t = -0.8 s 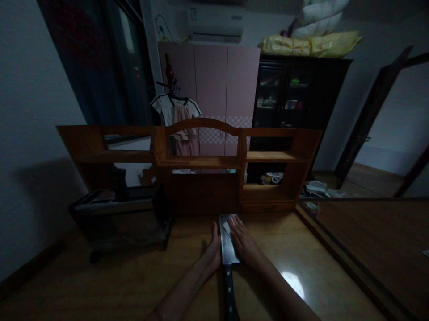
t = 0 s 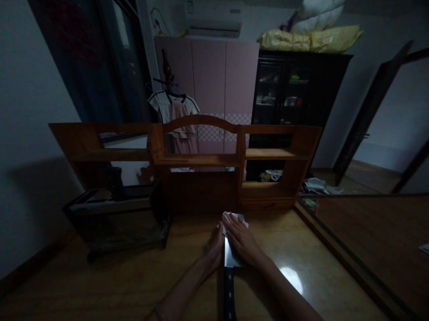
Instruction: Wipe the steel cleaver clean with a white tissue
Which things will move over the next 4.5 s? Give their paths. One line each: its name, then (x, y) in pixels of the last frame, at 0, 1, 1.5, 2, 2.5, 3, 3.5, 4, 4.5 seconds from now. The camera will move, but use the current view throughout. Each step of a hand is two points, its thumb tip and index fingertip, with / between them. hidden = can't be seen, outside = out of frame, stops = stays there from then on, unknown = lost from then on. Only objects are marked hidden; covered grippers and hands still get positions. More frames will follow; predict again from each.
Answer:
white tissue: (233, 221) (234, 221) (227, 229) (235, 239) (238, 245) (237, 246) (230, 234) (241, 229) (236, 231)
left hand: (223, 222)/(237, 222) (222, 222)/(236, 224) (230, 227)/(236, 226) (235, 235)/(238, 232) (239, 243)/(239, 234) unknown
right hand: (229, 233)/(223, 218) (236, 229)/(233, 212) (230, 233)/(229, 217) (246, 225)/(242, 223) (252, 231)/(244, 227) (246, 242)/(236, 236) (234, 248)/(227, 232) (238, 240)/(241, 220) unknown

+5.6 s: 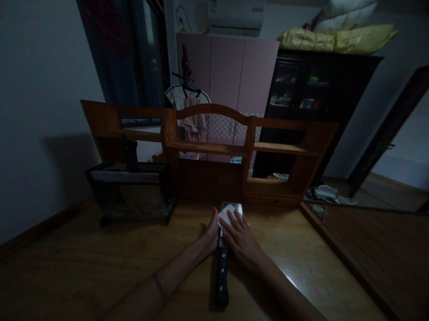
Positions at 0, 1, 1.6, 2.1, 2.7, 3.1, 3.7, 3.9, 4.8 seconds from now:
steel cleaver with black handle: (223, 242) (227, 240) (224, 242) (226, 240) (225, 241) (226, 241) (224, 242) (223, 241) (233, 252)
white tissue: (229, 217) (242, 207) (226, 219) (237, 210) (228, 219) (237, 215) (226, 221) (227, 221) (234, 212)
left hand: (219, 209)/(236, 216) (221, 207)/(240, 215) (220, 209)/(235, 215) (219, 208)/(237, 214) (219, 209)/(236, 216) (219, 209)/(237, 215) (221, 210)/(234, 217) (221, 209)/(237, 215) (245, 232)/(246, 222)
right hand: (226, 235)/(221, 219) (240, 221)/(241, 204) (226, 235)/(223, 216) (235, 226)/(233, 209) (229, 232)/(223, 216) (235, 227)/(233, 212) (226, 239)/(221, 219) (228, 235)/(223, 217) (234, 225)/(232, 208)

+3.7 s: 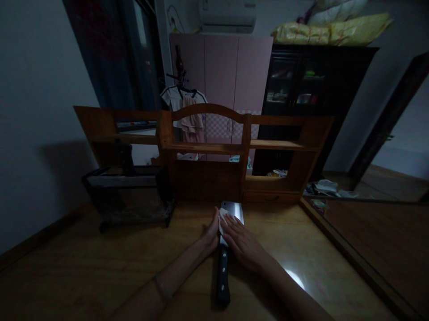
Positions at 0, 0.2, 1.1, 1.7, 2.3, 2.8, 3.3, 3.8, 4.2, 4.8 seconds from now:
steel cleaver with black handle: (224, 241) (224, 240) (233, 251) (233, 242) (228, 242) (227, 237) stops
white tissue: (225, 220) (226, 221) (233, 211) (239, 212) (224, 226) (236, 216) (245, 211) stops
left hand: (220, 209)/(233, 216) (220, 208)/(236, 213) (244, 230)/(246, 220) (232, 213)/(240, 214) (217, 207)/(229, 217) (218, 207)/(232, 209) stops
right hand: (225, 238)/(220, 219) (227, 234)/(222, 216) (233, 224)/(230, 207) (238, 220)/(236, 208) (228, 235)/(218, 225) (238, 225)/(230, 217) (253, 220)/(244, 206) stops

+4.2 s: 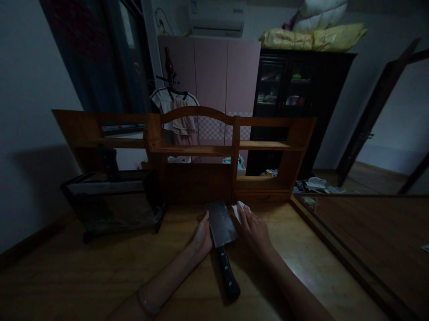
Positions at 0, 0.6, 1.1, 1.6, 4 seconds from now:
white tissue: (239, 211) (239, 212) (238, 212) (238, 212) (219, 228)
right hand: (246, 218)/(237, 208) (244, 219)/(237, 210) (243, 220)/(237, 210) (244, 219)/(237, 209) (223, 234)/(213, 227)

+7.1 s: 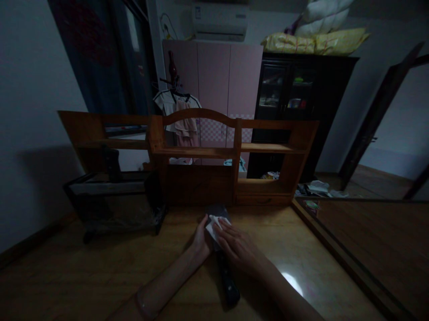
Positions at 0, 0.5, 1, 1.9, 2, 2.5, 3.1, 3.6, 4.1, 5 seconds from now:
steel cleaver with black handle: (221, 249) (220, 242) (220, 242) (219, 243) (221, 249) (219, 238) (215, 240) (213, 240) (217, 244) (216, 240)
white tissue: (215, 227) (229, 221) (215, 232) (229, 216) (214, 231) (227, 219) (219, 222) (218, 226) (210, 232) (213, 229)
right hand: (222, 240)/(213, 225) (228, 231)/(223, 219) (219, 245)/(210, 231) (230, 230)/(224, 217) (221, 244)/(211, 230) (228, 234)/(224, 216) (223, 237)/(217, 219) (221, 240)/(214, 226) (214, 247)/(207, 231) (215, 248)/(208, 232)

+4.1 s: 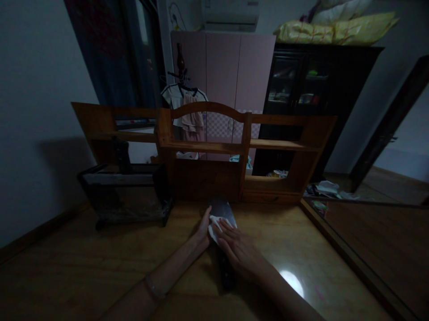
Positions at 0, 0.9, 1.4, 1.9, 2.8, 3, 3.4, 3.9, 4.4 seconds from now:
white tissue: (217, 226) (219, 225) (238, 218) (216, 229) (225, 220) (216, 228) (229, 219) (225, 216) (222, 223)
right hand: (220, 242)/(213, 226) (221, 243)/(214, 227) (234, 228)/(232, 215) (221, 244)/(213, 230) (229, 232)/(222, 217) (222, 242)/(213, 229) (228, 232)/(223, 218) (227, 233)/(224, 215) (224, 237)/(217, 224)

